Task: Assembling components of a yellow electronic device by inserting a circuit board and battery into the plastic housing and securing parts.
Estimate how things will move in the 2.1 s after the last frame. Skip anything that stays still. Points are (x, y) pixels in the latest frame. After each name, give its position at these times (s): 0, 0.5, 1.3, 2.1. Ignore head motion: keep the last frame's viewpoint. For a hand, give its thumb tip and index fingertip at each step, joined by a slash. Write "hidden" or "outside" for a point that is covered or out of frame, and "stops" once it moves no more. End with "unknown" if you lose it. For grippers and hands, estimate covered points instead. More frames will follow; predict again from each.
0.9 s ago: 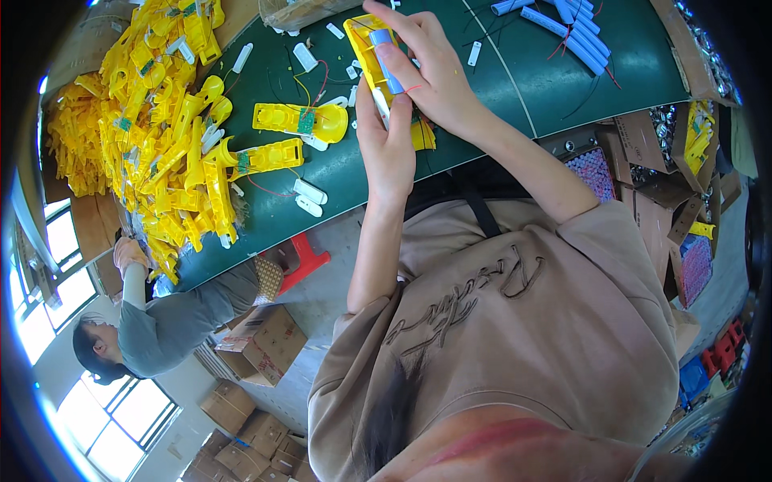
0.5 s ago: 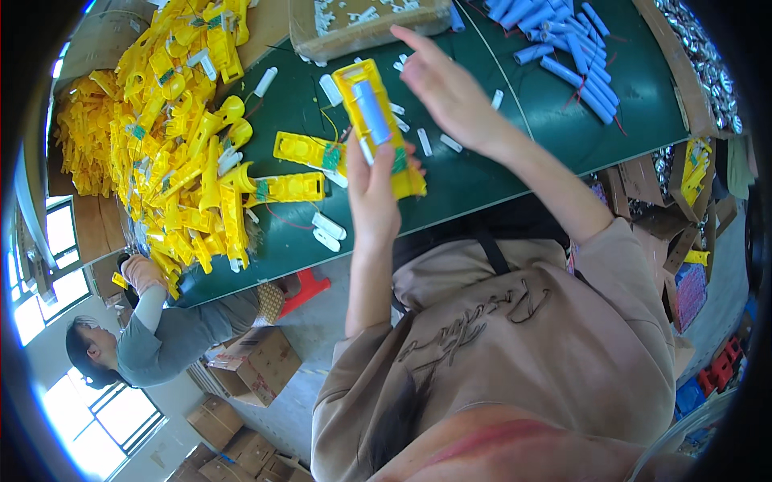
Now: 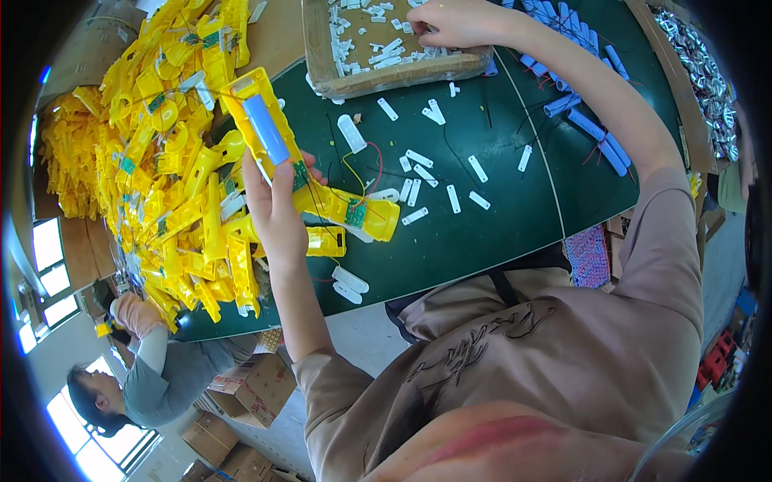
yellow plastic housing with blue battery: (270, 135) (263, 166) (263, 166) (269, 160)
left hand: (282, 164)/(273, 138) (278, 188)/(266, 160) (278, 185)/(269, 161) (282, 183)/(271, 154)
right hand: (426, 33)/(427, 23) (436, 41)/(432, 34) (443, 78)/(431, 56) (452, 73)/(444, 53)

